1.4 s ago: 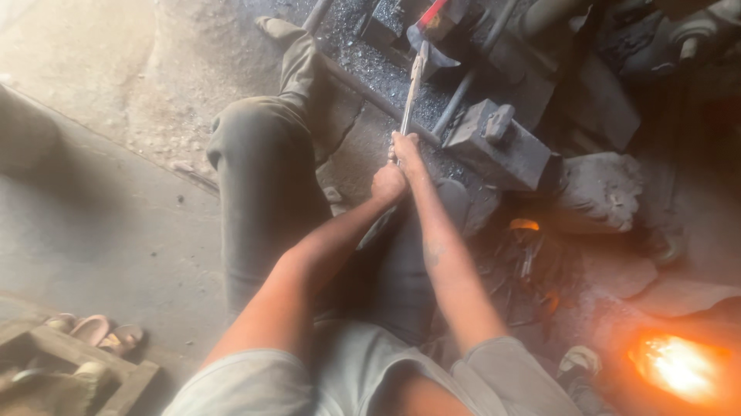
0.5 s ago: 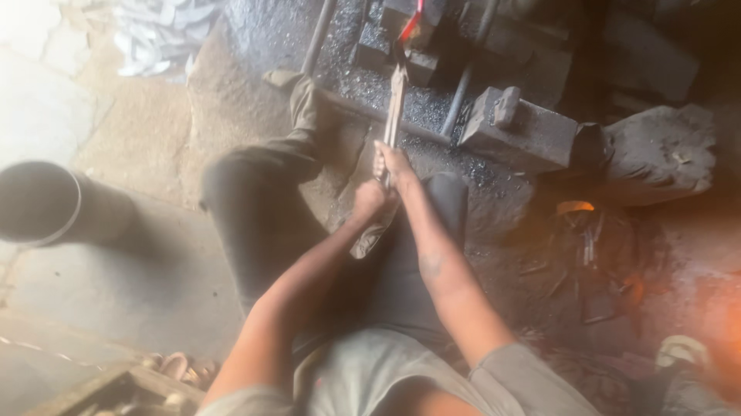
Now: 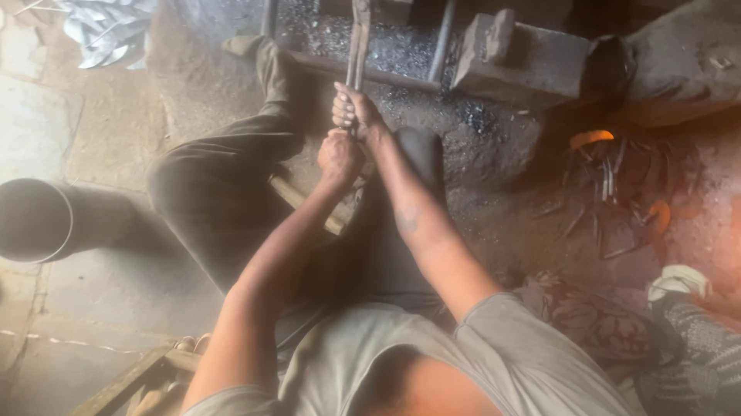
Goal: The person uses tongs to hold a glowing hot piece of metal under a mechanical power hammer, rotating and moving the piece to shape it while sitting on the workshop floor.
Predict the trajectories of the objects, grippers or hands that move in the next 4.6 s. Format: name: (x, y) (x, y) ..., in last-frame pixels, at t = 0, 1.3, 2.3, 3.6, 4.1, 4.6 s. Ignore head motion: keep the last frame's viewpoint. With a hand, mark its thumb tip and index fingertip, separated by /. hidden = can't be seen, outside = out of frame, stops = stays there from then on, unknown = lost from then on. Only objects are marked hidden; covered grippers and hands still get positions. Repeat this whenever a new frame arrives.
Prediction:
long metal tongs: (355, 67) (349, 113) (500, 88) (534, 168) (511, 155) (511, 152)
curved blade with red-hot tang: hidden (569, 75) (569, 75) hidden (510, 75) (539, 66)
left hand: (351, 145)/(344, 145) (368, 183)/(367, 182) (408, 230)/(397, 228) (391, 222)/(369, 215) (388, 224)/(367, 216) (406, 227)/(393, 218)
right hand: (339, 84)/(349, 100) (334, 134)/(348, 147) (500, 114)/(501, 118) (527, 181)/(525, 183) (502, 171)/(502, 176) (500, 157)/(497, 171)

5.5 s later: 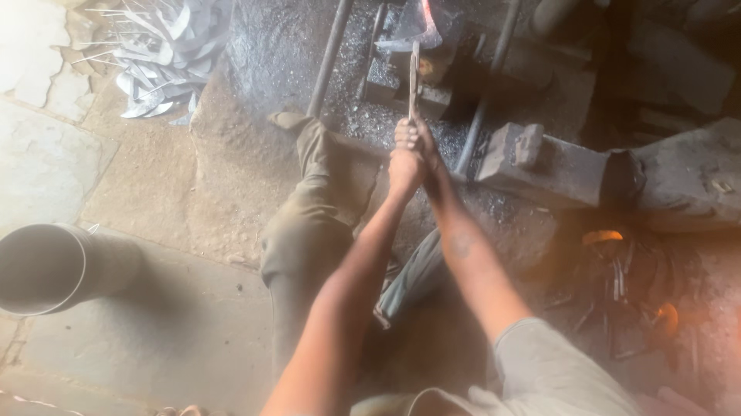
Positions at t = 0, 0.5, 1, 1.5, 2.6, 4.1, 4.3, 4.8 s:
long metal tongs: (412, 102) (416, 93) (419, 101) (418, 116) (419, 129) (416, 124) (417, 115) (419, 121)
curved blade with red-hot tang: (428, 31) (433, 31) (437, 31) (439, 38) (444, 59) (437, 58) (441, 46) (448, 59)
left hand: (416, 149)/(408, 156) (416, 144)/(409, 151) (420, 147)/(409, 151) (420, 163)/(409, 168) (418, 183)/(408, 187) (412, 175)/(411, 182) (411, 171)/(404, 170) (408, 176)/(406, 180)
right hand: (415, 106)/(411, 122) (420, 100)/(413, 117) (418, 108)/(416, 124) (420, 118)/(415, 136) (422, 138)/(420, 154) (418, 131)/(406, 143) (420, 129)/(410, 144) (419, 134)/(412, 147)

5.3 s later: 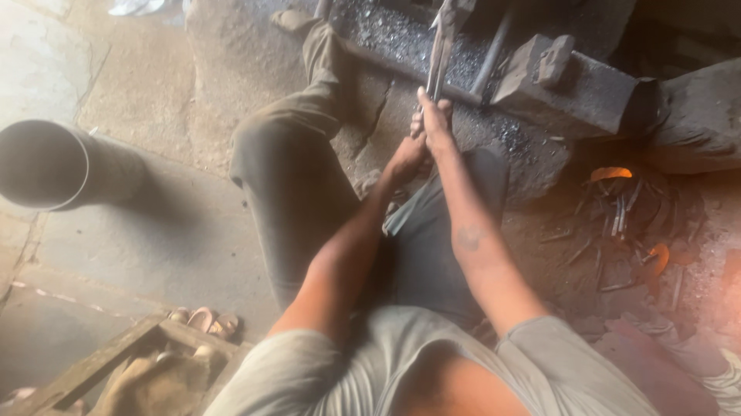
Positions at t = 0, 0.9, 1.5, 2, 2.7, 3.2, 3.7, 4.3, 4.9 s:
long metal tongs: (435, 72) (428, 57) (433, 78) (433, 66) (431, 76) (429, 60) (439, 69) (432, 72) (430, 68)
curved blade with red-hot tang: (445, 9) outside outside outside outside outside outside outside outside
left hand: (426, 130)/(425, 152) (410, 117)/(406, 120) (423, 135)/(426, 158) (413, 126)/(411, 137) (422, 129)/(423, 149) (412, 125)/(408, 136) (426, 129)/(427, 151) (418, 130)/(414, 144) (419, 125)/(412, 140)
right hand: (420, 89)/(424, 109) (424, 71)/(414, 84) (416, 97)/(416, 115) (429, 81)/(423, 98) (418, 91)/(418, 108) (422, 81)/(412, 93) (420, 87)/(424, 104) (421, 88)/(412, 97) (408, 92)/(410, 107)

